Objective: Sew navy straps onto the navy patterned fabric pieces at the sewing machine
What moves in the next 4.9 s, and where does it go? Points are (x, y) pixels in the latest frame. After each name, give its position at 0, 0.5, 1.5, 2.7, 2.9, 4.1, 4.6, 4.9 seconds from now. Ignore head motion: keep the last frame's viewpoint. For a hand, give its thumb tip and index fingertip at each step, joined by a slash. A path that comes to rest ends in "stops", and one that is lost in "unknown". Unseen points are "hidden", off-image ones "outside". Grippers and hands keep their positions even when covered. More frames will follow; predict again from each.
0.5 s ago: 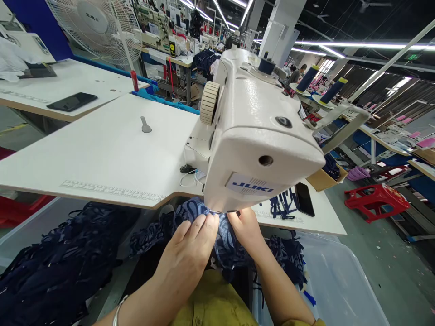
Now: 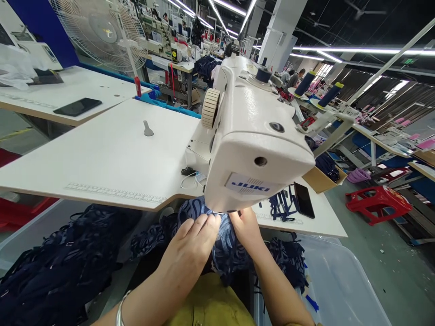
navy patterned bra piece: (226, 244) (224, 241) (220, 252) (226, 251) (228, 251) (230, 248) stops
navy strap with slider: hidden hidden (278, 199) (246, 208) (247, 207) hidden hidden hidden
left hand: (205, 234)/(220, 222) (206, 238)/(222, 224) (213, 236)/(218, 221) (220, 239)/(228, 229) (220, 238)/(230, 229) (222, 231)/(228, 221) stops
right hand: (232, 208)/(229, 208) (228, 218)/(222, 231) (275, 190)/(274, 192) (229, 215)/(229, 214) (228, 215)/(228, 214) (226, 203)/(224, 204) (225, 203)/(223, 199) (225, 205)/(221, 207)

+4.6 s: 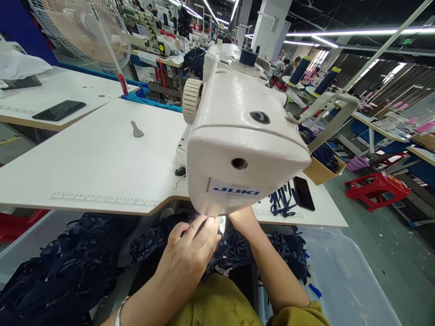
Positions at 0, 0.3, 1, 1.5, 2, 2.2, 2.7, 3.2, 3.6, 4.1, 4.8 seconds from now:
navy patterned bra piece: (227, 249) (227, 251) (227, 255) (229, 254) (228, 253) (227, 254) (223, 255) (222, 263) (211, 262) (219, 249) (223, 247)
left hand: (217, 234)/(225, 222) (217, 234)/(224, 223) (215, 238)/(220, 224) (217, 238)/(223, 224) (220, 236)/(223, 222) (221, 236)/(224, 222) (215, 237)/(218, 220) (212, 241)/(228, 224) (206, 253)/(201, 269) (207, 243)/(222, 229) (214, 239)/(221, 226)
right hand: (220, 204)/(218, 199) (220, 205)/(216, 208) (220, 206)/(211, 203) (222, 205)/(215, 193) (219, 200)/(213, 190) (218, 200)/(212, 189) (219, 199)/(216, 191) (227, 235)/(223, 242) (214, 233)/(215, 237) (225, 219)/(224, 219) (228, 214)/(227, 217)

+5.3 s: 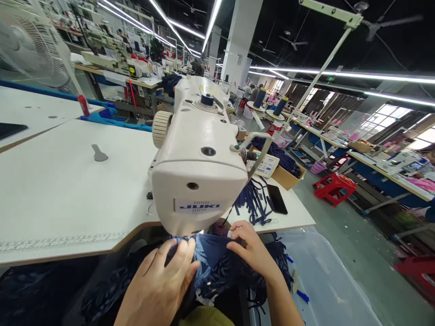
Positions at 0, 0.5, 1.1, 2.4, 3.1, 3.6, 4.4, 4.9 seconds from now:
navy patterned bra piece: (213, 261) (215, 266) (203, 261) (197, 270) (196, 275) (197, 278) (208, 288) (244, 263)
navy strap with slider: (227, 217) (227, 217) (200, 239) (197, 241) (193, 242) (194, 241) (205, 310) (162, 280)
left hand: (195, 265)/(195, 244) (195, 273)/(200, 245) (177, 274)/(199, 253) (175, 271)/(195, 246) (177, 273)/(193, 245) (179, 273)/(192, 246) outside (70, 313)/outside
right hand: (230, 243)/(233, 242) (241, 248)/(245, 253) (208, 240)/(212, 232) (204, 232)/(202, 244) (203, 233)/(199, 245) (204, 231)/(198, 240) outside (298, 217)/(298, 220)

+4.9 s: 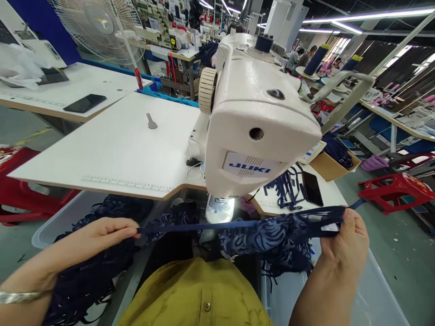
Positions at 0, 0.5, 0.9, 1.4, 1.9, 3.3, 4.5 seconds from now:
navy patterned bra piece: (268, 235) (256, 238) (218, 245) (216, 255) (226, 249) (221, 246) (227, 240)
navy strap with slider: (197, 227) (133, 200) (219, 224) (219, 221) (224, 228) (223, 235) (244, 224)
left hand: (140, 229)/(135, 239) (80, 189)/(65, 198) (215, 223)/(210, 230) (207, 236)/(220, 228) (212, 238)/(221, 230) (224, 240)/(223, 243) (225, 242)/(226, 243)
right hand: (345, 208)/(342, 211) (307, 205)/(306, 205) (229, 230)/(223, 225) (224, 225)/(219, 227) (231, 230)/(224, 229) (228, 238)/(225, 238) (233, 234)/(231, 236)

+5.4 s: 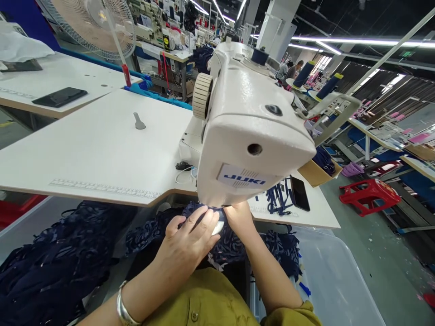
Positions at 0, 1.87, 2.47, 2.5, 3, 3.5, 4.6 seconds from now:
navy patterned bra piece: (224, 243) (211, 256) (194, 259) (194, 259) (194, 259) (204, 261) (217, 234)
navy strap with slider: (216, 214) (218, 213) (156, 236) (155, 237) (148, 235) (165, 236) hidden
left hand: (217, 232)/(221, 216) (214, 235)/(219, 219) (130, 241)/(131, 250) (130, 242)/(130, 251) (118, 241)/(117, 249) (138, 256)/(147, 239) (217, 243)/(224, 223)
right hand: (224, 198)/(219, 197) (204, 239)/(201, 240) (223, 273)/(226, 260) (222, 274)/(225, 260) (228, 261)/(227, 255) (224, 250)/(224, 256) (226, 208)/(226, 207)

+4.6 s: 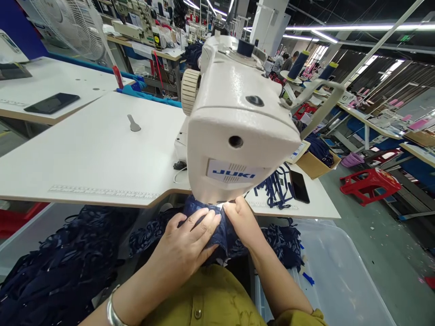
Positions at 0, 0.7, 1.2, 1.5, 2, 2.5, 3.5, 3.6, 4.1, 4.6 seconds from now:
navy patterned bra piece: (216, 231) (216, 225) (216, 224) (217, 223) (217, 222) (215, 221) (216, 226) (210, 221) (187, 266) (162, 256)
navy patterned bra piece: hidden hidden hidden hidden hidden hidden hidden hidden (241, 256) (226, 248)
left hand: (216, 239)/(222, 219) (217, 228)/(216, 210) (219, 227)/(217, 209) (220, 227)/(216, 209) (219, 227)/(216, 208) (218, 226)/(214, 208) (212, 230)/(218, 212) (213, 243)/(229, 229) (200, 245)/(201, 233) unknown
right hand: (224, 204)/(224, 203) (223, 199)/(220, 193) (223, 200)/(219, 196) (223, 199)/(218, 195) (223, 200)/(217, 196) (223, 199)/(217, 196) (228, 200)/(226, 201) (231, 211)/(232, 213) (222, 242)/(223, 248) (231, 238)/(230, 238)

